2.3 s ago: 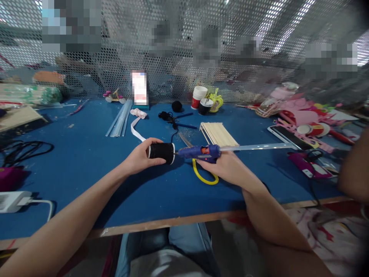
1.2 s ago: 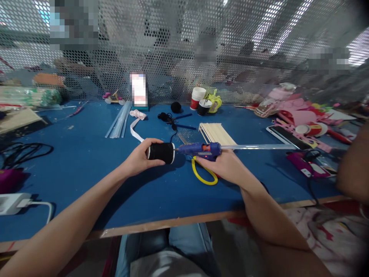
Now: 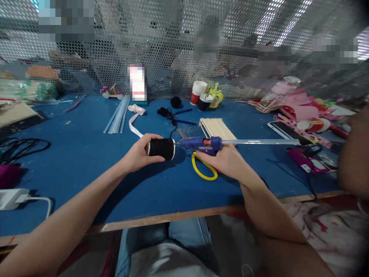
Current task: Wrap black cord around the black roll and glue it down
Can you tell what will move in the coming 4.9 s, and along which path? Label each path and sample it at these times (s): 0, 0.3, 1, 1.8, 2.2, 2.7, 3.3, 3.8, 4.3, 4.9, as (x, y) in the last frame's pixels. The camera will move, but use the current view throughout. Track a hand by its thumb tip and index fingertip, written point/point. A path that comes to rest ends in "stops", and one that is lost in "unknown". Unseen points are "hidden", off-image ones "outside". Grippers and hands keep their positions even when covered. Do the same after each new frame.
black cord-wrapped roll with white rims: (161, 148) (163, 150) (161, 147) (166, 152) (165, 151) (166, 154) (168, 156) stops
blue hot glue gun: (202, 144) (202, 143) (219, 115) (217, 127) stops
left hand: (165, 159)/(162, 140) (165, 160)/(164, 141) (165, 158)/(162, 138) (168, 162)/(167, 142) (168, 163)/(168, 139) (170, 164)/(168, 144) (170, 167)/(169, 145) (170, 168)/(171, 146) stops
right hand: (199, 154)/(196, 151) (199, 151)/(199, 152) (217, 122)/(221, 130) (179, 144)/(181, 143) (175, 145)/(177, 147) (182, 138)/(179, 134) (179, 141)/(177, 137) (180, 141)/(178, 138) stops

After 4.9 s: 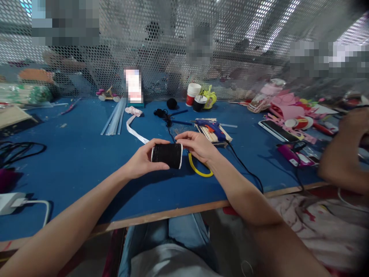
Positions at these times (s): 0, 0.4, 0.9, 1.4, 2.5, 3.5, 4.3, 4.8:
black cord-wrapped roll with white rims: (167, 155) (167, 153) (166, 147) (163, 148) (171, 164) (164, 151) stops
blue hot glue gun: (212, 125) (212, 125) (212, 125) (212, 125) (212, 125) (211, 120) (201, 143) (201, 146)
left hand: (170, 167)/(169, 145) (170, 164)/(167, 142) (168, 160)/(164, 137) (165, 153)/(164, 140) (173, 174)/(175, 153) (168, 161)/(166, 141) (164, 154)/(161, 141) (164, 155)/(162, 144)
right hand: (177, 142)/(176, 139) (179, 138)/(175, 135) (170, 152)/(167, 145) (183, 131)/(177, 137) (183, 131)/(178, 137) (213, 130)/(216, 125) (196, 153)/(193, 149) (196, 155)/(195, 155)

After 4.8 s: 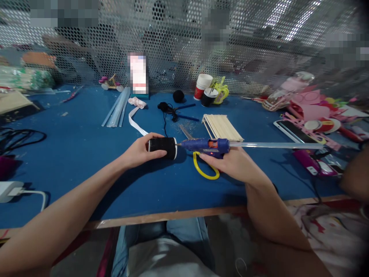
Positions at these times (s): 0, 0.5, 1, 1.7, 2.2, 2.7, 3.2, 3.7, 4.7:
left hand: (166, 153)/(164, 140) (166, 154)/(164, 138) (166, 155)/(163, 137) (166, 157)/(167, 137) (166, 160)/(172, 142) (167, 157)/(167, 137) stops

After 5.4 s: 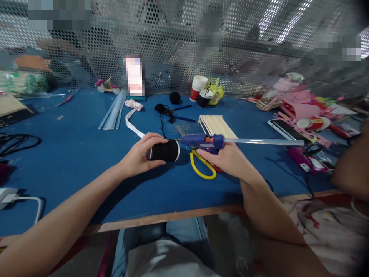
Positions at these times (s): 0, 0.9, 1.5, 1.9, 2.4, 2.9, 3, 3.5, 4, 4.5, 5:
black cord-wrapped roll with white rims: (165, 151) (159, 146) (163, 150) (165, 151) (163, 147) (164, 148) (164, 149) (173, 162) (171, 160) stops
blue hot glue gun: (205, 142) (204, 147) (206, 141) (203, 138) (223, 109) (215, 120) (215, 120) (220, 124) stops
black cord: (162, 115) (162, 115) (162, 115) (162, 115) (162, 115) (162, 115) (162, 115) (164, 118) (165, 119) (167, 119) (170, 117)
left hand: (165, 161)/(168, 142) (163, 152)/(160, 138) (165, 160)/(165, 139) (165, 162)/(168, 142) (165, 159)/(165, 137) (166, 160)/(165, 138) (166, 160)/(166, 138) (170, 173)/(178, 154) (170, 174)/(173, 144) (170, 171)/(170, 142) (171, 168)/(170, 151)
right hand: (200, 151)/(198, 148) (200, 157)/(199, 156) (201, 151)/(199, 151) (200, 149)/(208, 158) (221, 117)/(222, 125) (219, 124)/(225, 126) (218, 123)/(225, 123) (171, 143)/(169, 150) (184, 133)/(181, 140) (177, 143)/(178, 142) (189, 128)/(192, 132)

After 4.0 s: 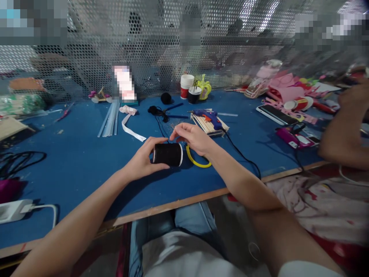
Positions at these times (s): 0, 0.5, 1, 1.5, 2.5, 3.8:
black cord-wrapped roll with white rims: (168, 155) (168, 153) (167, 156) (168, 155) (166, 151) (159, 140)
black cord: (159, 119) (160, 119) (162, 117) (163, 117) (160, 119) (154, 110)
left hand: (169, 167)/(167, 140) (168, 165)/(165, 138) (168, 161)/(166, 147) (167, 166)/(167, 146) (168, 163)/(165, 142) (164, 151)/(155, 133)
right hand: (176, 128)/(175, 135) (170, 138)/(172, 137) (180, 123)/(183, 126) (177, 127)/(181, 131) (171, 135)/(176, 136) (165, 147)/(163, 144)

